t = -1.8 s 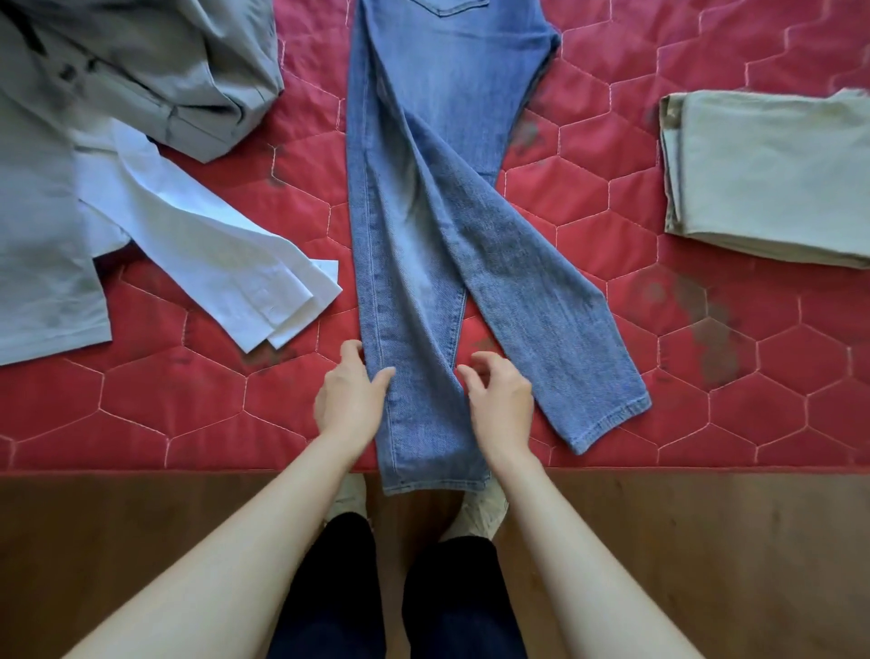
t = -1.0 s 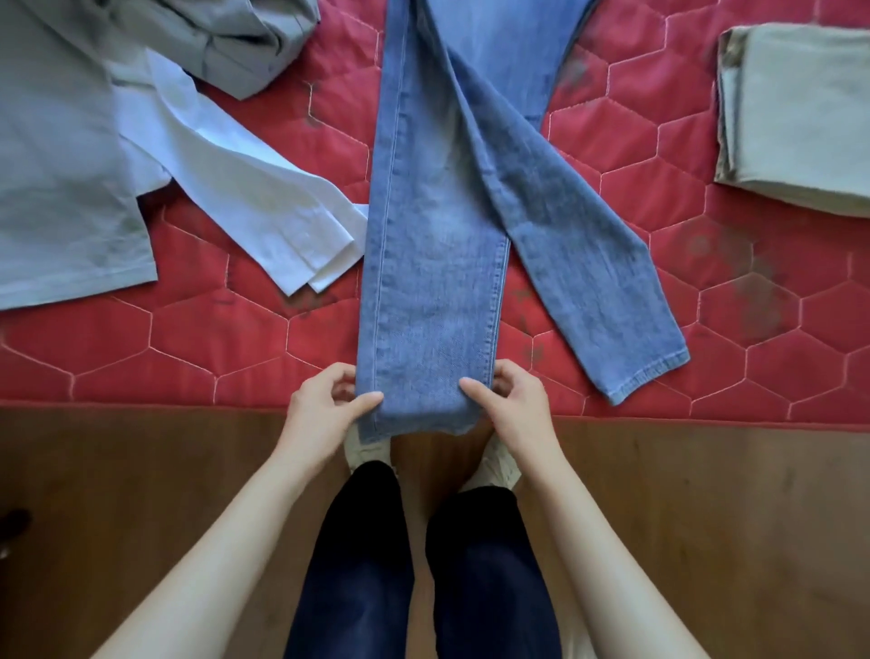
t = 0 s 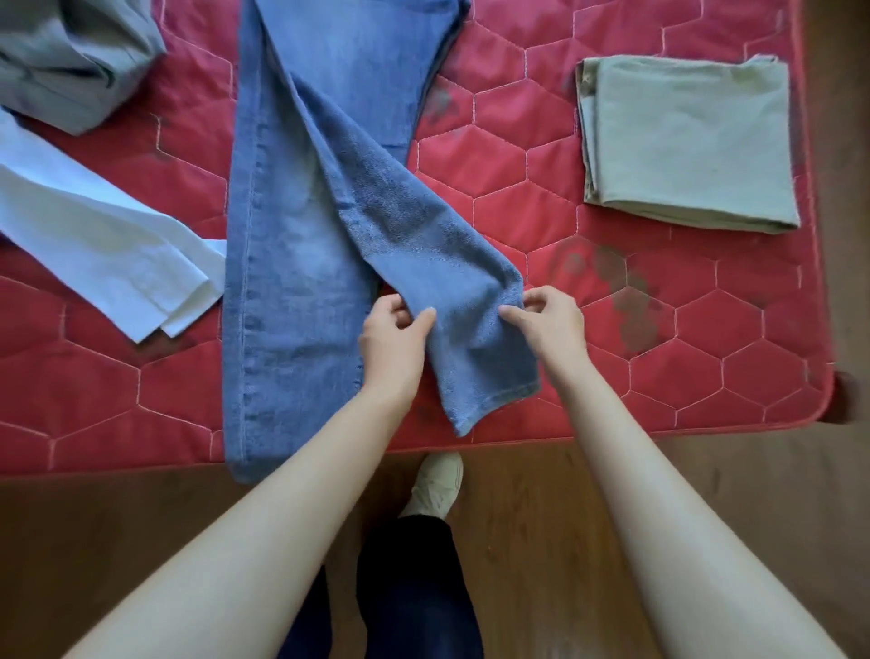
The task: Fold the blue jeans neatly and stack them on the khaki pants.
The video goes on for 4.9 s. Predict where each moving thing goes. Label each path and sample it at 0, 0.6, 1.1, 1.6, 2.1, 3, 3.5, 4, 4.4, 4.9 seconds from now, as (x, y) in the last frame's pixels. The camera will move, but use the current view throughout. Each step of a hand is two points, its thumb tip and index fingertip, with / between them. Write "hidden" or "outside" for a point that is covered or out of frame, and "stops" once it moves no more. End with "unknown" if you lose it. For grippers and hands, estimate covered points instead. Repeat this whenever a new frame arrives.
blue jeans: (333, 170) (291, 170) (287, 180) (306, 172) (304, 179) (309, 178) (315, 165) (344, 161) (353, 148) (361, 115)
left hand: (431, 312)/(415, 303) (229, 452)/(231, 443) (239, 458)/(238, 454) (258, 361)/(234, 339) (208, 367)/(237, 343) (322, 478)/(355, 428) (270, 267)/(285, 234) (303, 129)/(294, 82) (310, 47)/outside (313, 10)/outside
right hand: (502, 310)/(509, 308) (319, 447)/(321, 454) (350, 453)/(352, 456) (345, 366)/(364, 372) (377, 378)/(344, 347) (283, 229)/(270, 192) (322, 386)/(303, 358) (366, 132)/(386, 95) (373, 50)/(388, 11) outside

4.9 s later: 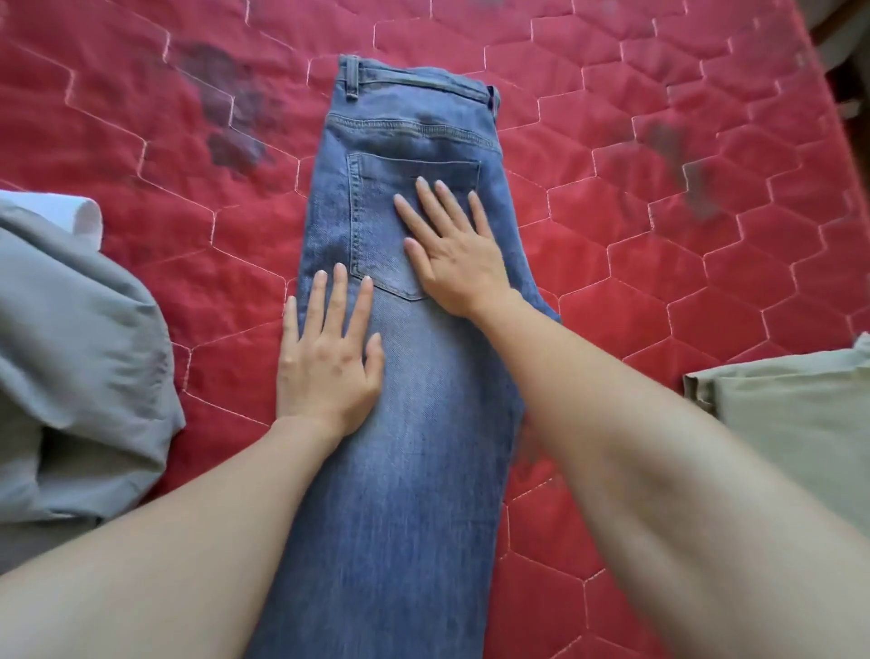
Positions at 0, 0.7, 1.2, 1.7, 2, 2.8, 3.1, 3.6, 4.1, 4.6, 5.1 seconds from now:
blue jeans: (415, 408) (412, 402) (387, 519) (364, 654) outside (395, 562) (405, 432) (417, 493) (420, 476) (420, 491) (414, 475)
left hand: (373, 337)/(361, 281) (372, 340)/(362, 285) outside/(343, 573) outside outside (274, 655)/outside (288, 610)/(297, 598) outside (322, 556)/(321, 567) outside (351, 513)/(338, 489)
right hand: (412, 243)/(407, 200) (400, 201)/(406, 154) (369, 599)/(370, 526) outside outside (487, 632)/outside (457, 564)/(462, 604) outside (492, 524)/(482, 542) outside (473, 529)/(486, 517)

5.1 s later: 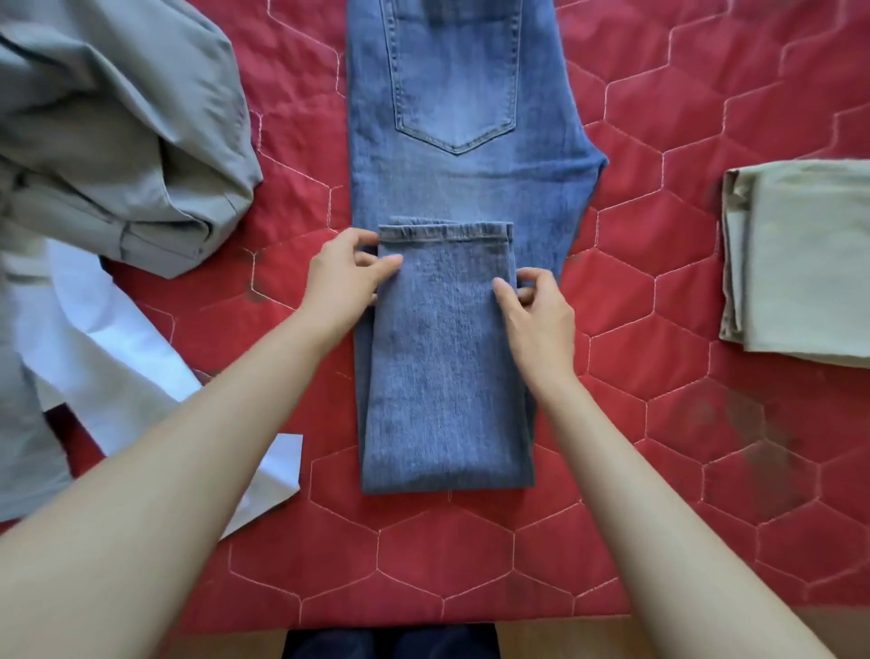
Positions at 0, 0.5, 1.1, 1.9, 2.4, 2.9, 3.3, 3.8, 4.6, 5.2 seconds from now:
blue jeans: (451, 231) (452, 224) (459, 223) (449, 218) (450, 227) (454, 251) (451, 242) (451, 248) (520, 329) (451, 185)
left hand: (399, 255)/(388, 240) (402, 242)/(394, 228) (410, 229)/(395, 210) (370, 230)/(372, 194) (428, 256)/(416, 201) (421, 418)/(427, 374) (403, 475)/(392, 405) (383, 437)/(404, 423) outside/(400, 591) (364, 47)/(347, 30)
right hand: (498, 278)/(510, 278) (492, 227)/(505, 227) (498, 221)/(508, 223) (470, 210)/(482, 189) (435, 213)/(449, 166) (443, 398)/(447, 353) (487, 446)/(506, 387) (514, 431)/(503, 424) (697, 592)/(699, 539) (496, 18)/outside

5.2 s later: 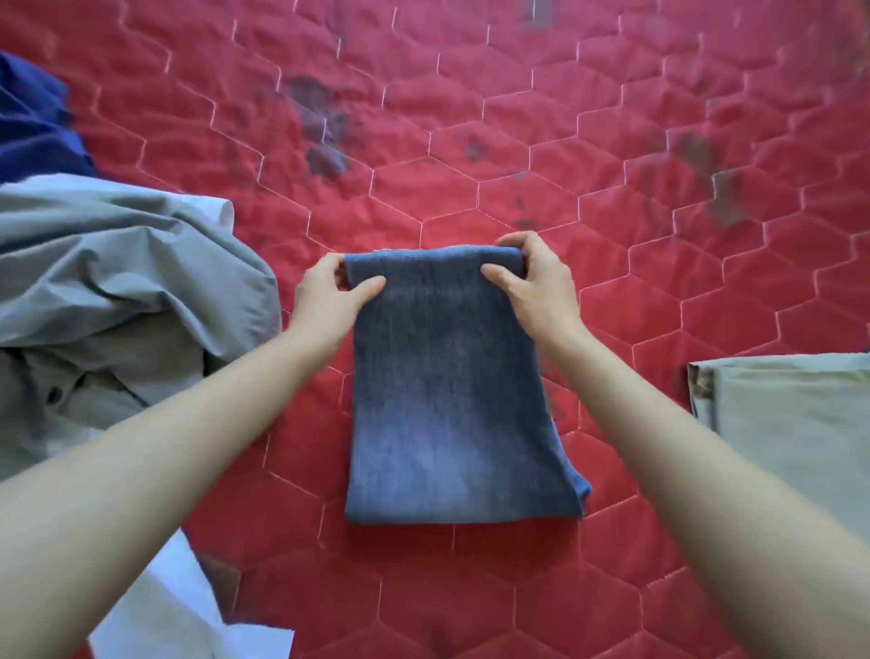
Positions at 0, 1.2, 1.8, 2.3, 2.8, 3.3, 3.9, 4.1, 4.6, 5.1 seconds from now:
blue jeans: (449, 387) (443, 382) (445, 367) (449, 378) (442, 406) (472, 479) stops
left hand: (381, 281)/(369, 268) (428, 290)/(410, 247) (438, 456)/(438, 409) (475, 319)/(483, 276) (419, 306)/(414, 267) (417, 516)/(395, 465) (436, 463)/(434, 413) (432, 449)/(434, 400) (430, 448)/(433, 401) (398, 469)/(388, 415)
right hand: (486, 268)/(493, 249) (465, 247)/(483, 218) (454, 406)/(474, 366) (495, 434)/(518, 398) (511, 435)/(515, 396) (457, 482)/(473, 435) (476, 483)/(491, 437) (465, 416)/(474, 375) (488, 449)/(504, 405) (574, 464)/(610, 431)

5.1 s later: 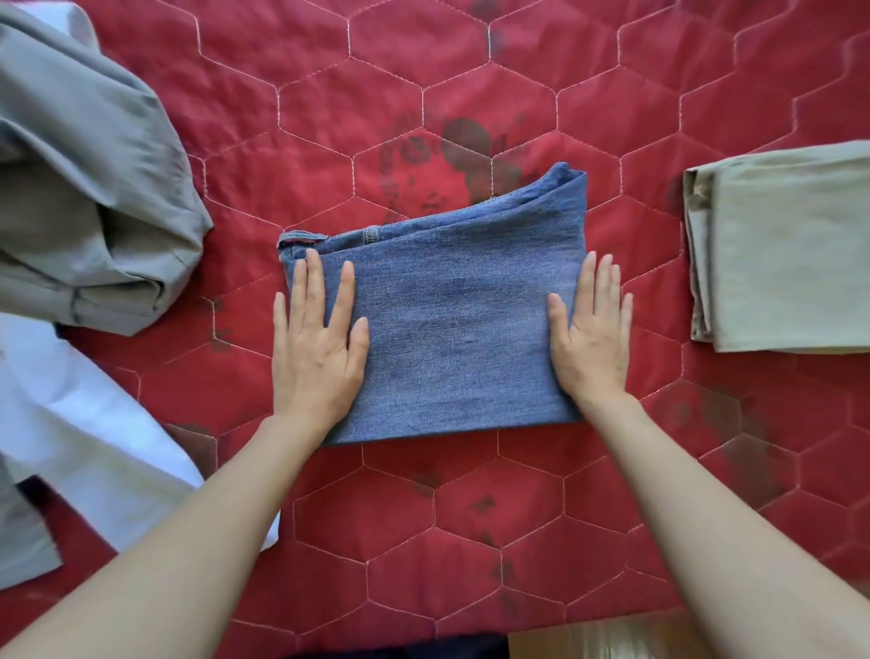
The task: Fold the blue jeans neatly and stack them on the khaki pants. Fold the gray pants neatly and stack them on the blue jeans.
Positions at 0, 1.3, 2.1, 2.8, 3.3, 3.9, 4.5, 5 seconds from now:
blue jeans: (442, 323) (579, 265) (792, 253) (804, 251) (778, 253) (778, 249) (780, 228) (780, 228)
left hand: (359, 319)/(341, 265) (503, 256)/(471, 172) (798, 238)/(778, 184) (844, 240)/(854, 185) (806, 255)/(777, 203) (805, 259)/(785, 197) (485, 521)/(473, 487) outside
right hand: (554, 297)/(593, 259) (723, 244)/(778, 182) outside outside outside outside (640, 471)/(631, 438) (227, 621)/(219, 560)

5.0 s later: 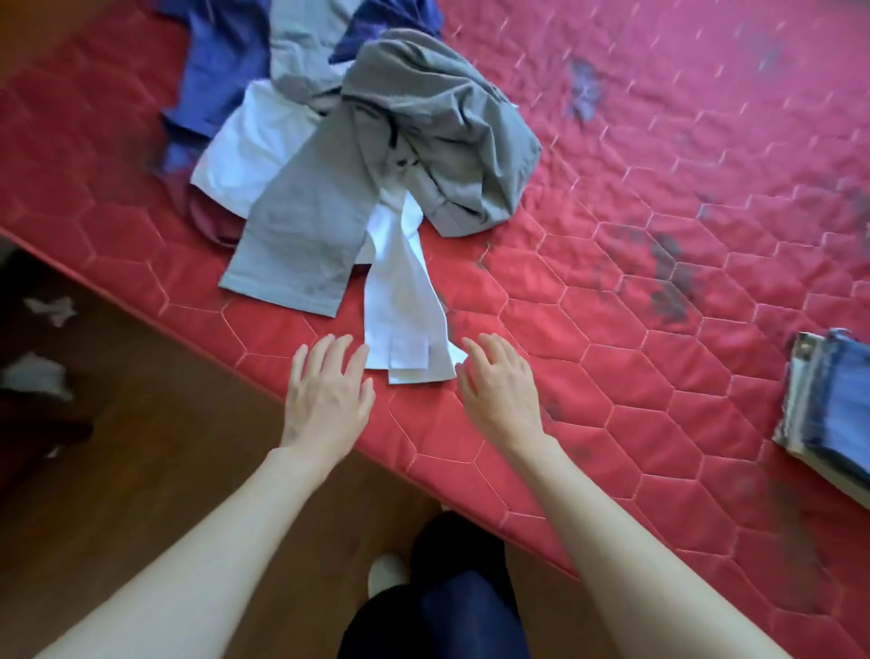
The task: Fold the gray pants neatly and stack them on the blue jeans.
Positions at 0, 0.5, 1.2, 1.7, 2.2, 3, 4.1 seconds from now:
gray pants: (381, 143) (381, 143) (414, 172) (421, 178) (396, 131) outside hidden
left hand: (362, 382)/(355, 349) (371, 283)/(384, 243) (376, 139)/(397, 82) (394, 112)/(394, 112) (342, 3)/(347, 18) unknown
right hand: (464, 364)/(467, 340) (408, 282)/(435, 252) (424, 168)/(458, 141) (452, 212)/(462, 199) (474, 71)/(466, 69) unknown

